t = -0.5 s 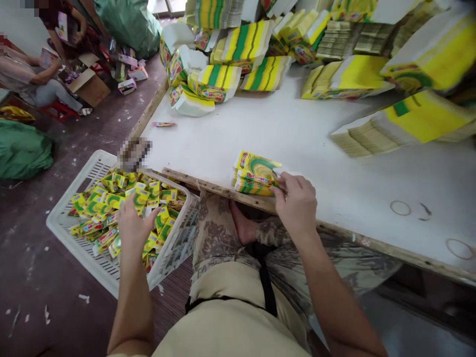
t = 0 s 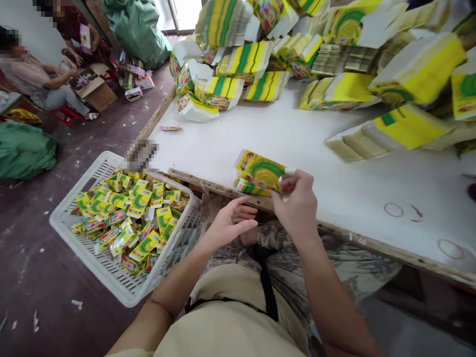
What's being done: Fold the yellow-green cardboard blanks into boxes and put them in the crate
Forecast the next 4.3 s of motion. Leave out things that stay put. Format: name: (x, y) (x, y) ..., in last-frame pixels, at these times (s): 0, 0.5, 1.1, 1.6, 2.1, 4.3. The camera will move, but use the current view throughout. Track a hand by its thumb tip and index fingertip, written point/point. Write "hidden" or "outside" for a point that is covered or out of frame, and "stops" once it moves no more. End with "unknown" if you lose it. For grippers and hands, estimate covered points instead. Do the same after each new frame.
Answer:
yellow-green cardboard box: (266, 171) (225, 201) (246, 215) (243, 226) (239, 220) hidden
yellow-green cardboard box: hidden (263, 170) (263, 170) (263, 170) (263, 170) (216, 205)
left hand: (257, 223)/(252, 201) (232, 212)/(227, 197) (251, 238)/(244, 203) (248, 244)/(247, 214) (247, 241)/(242, 199) (230, 217)/(222, 196)
right hand: (270, 192)/(280, 174) (237, 219)/(235, 209) (254, 221)/(267, 197) (240, 229)/(240, 201) (240, 227)/(231, 219) (228, 228)/(228, 210)

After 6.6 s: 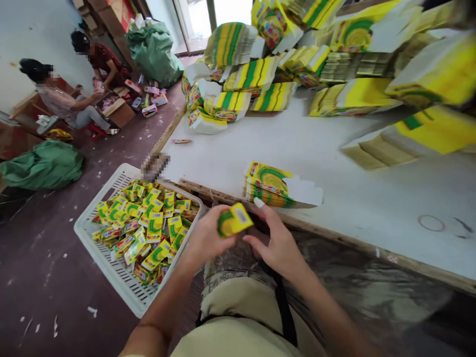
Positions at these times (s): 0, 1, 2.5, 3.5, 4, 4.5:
yellow-green cardboard box: (272, 178) (220, 214) (249, 235) (158, 203) hidden hidden
yellow-green cardboard box: hidden (270, 176) (270, 176) (275, 174) (251, 195) (236, 212)
left hand: (228, 231)/(223, 206) (220, 212)/(225, 206) (260, 252)/(248, 213) (170, 213)/(150, 199) (234, 225)/(238, 192) (221, 216)/(232, 200)
right hand: (252, 228)/(256, 204) (235, 240)/(238, 227) (258, 238)/(244, 221) (286, 187)/(290, 175) (262, 209)/(273, 197) (244, 229)/(243, 216)

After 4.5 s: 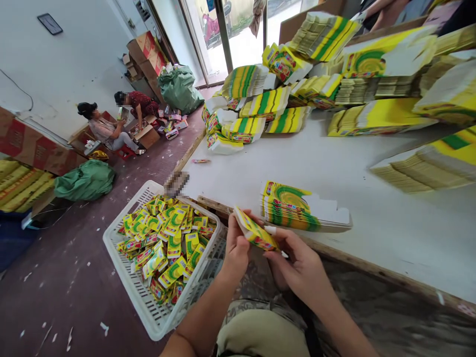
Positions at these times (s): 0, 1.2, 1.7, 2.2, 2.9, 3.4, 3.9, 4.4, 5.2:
yellow-green cardboard box: (255, 231) (284, 270) (266, 253) (265, 251) (173, 218) hidden hidden hidden hidden
yellow-green cardboard box: (293, 198) (293, 198) (293, 198) (293, 198) (288, 198) (289, 199) (239, 232) (263, 245) (276, 256)
left hand: (240, 233)/(250, 219) (290, 290)/(285, 248) (274, 274)/(266, 235) (264, 268)/(260, 239) (191, 239)/(184, 230) (284, 257)/(277, 239) (237, 227)/(243, 220) (234, 263)/(235, 218) (282, 279)/(275, 245)
right hand: (264, 249)/(263, 236) (284, 253)/(271, 237) (276, 262)/(261, 244) (277, 261)/(269, 254) (302, 211)/(301, 204) (298, 212)/(309, 202) (250, 256)/(252, 239) (287, 253)/(277, 251) (272, 250)/(264, 227)

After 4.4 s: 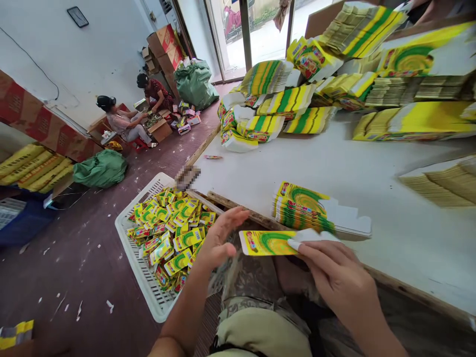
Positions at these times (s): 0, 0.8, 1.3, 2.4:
yellow-green cardboard box: (274, 243) (286, 255) (273, 251) hidden
left hand: (245, 256)/(247, 213) (290, 279)/(285, 245) (276, 271)/(269, 238) (261, 247)/(256, 225)
right hand: (298, 254)/(288, 250) (282, 249)/(275, 226) (284, 258)/(267, 241) (325, 215)/(325, 201)

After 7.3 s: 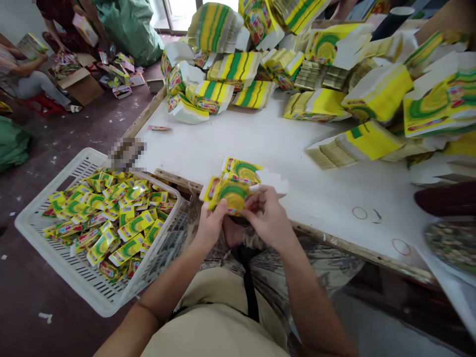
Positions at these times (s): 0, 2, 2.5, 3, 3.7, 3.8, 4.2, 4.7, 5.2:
yellow-green cardboard box: (229, 195) (233, 208) (231, 245) (247, 245) (237, 217) (235, 219) (234, 215) (154, 203) (136, 225)
left hand: (227, 198)/(228, 187) (225, 235)/(234, 197) (239, 250)/(221, 189) (257, 254)/(260, 214) (229, 227)/(235, 207) (229, 227)/(234, 208) (231, 223)/(233, 204) (164, 213)/(147, 194) (239, 246)/(238, 223)
right hand: (241, 207)/(252, 192) (249, 229)/(252, 218) unknown

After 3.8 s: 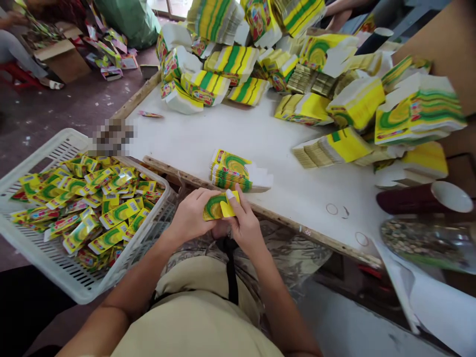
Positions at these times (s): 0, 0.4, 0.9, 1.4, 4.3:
yellow-green cardboard box: (221, 206) (220, 202) (141, 189) (119, 210) hidden
yellow-green cardboard box: (235, 165) (235, 165) (235, 165) (229, 167) (220, 239)
left hand: (215, 215)/(221, 197) (217, 212)/(220, 193) (151, 200)/(134, 180) (223, 233)/(223, 213) (243, 220)/(241, 212)
right hand: (227, 214)/(224, 192) (226, 212)/(221, 206) (241, 180)/(251, 165) (240, 180)/(242, 168) (228, 238)/(219, 239)

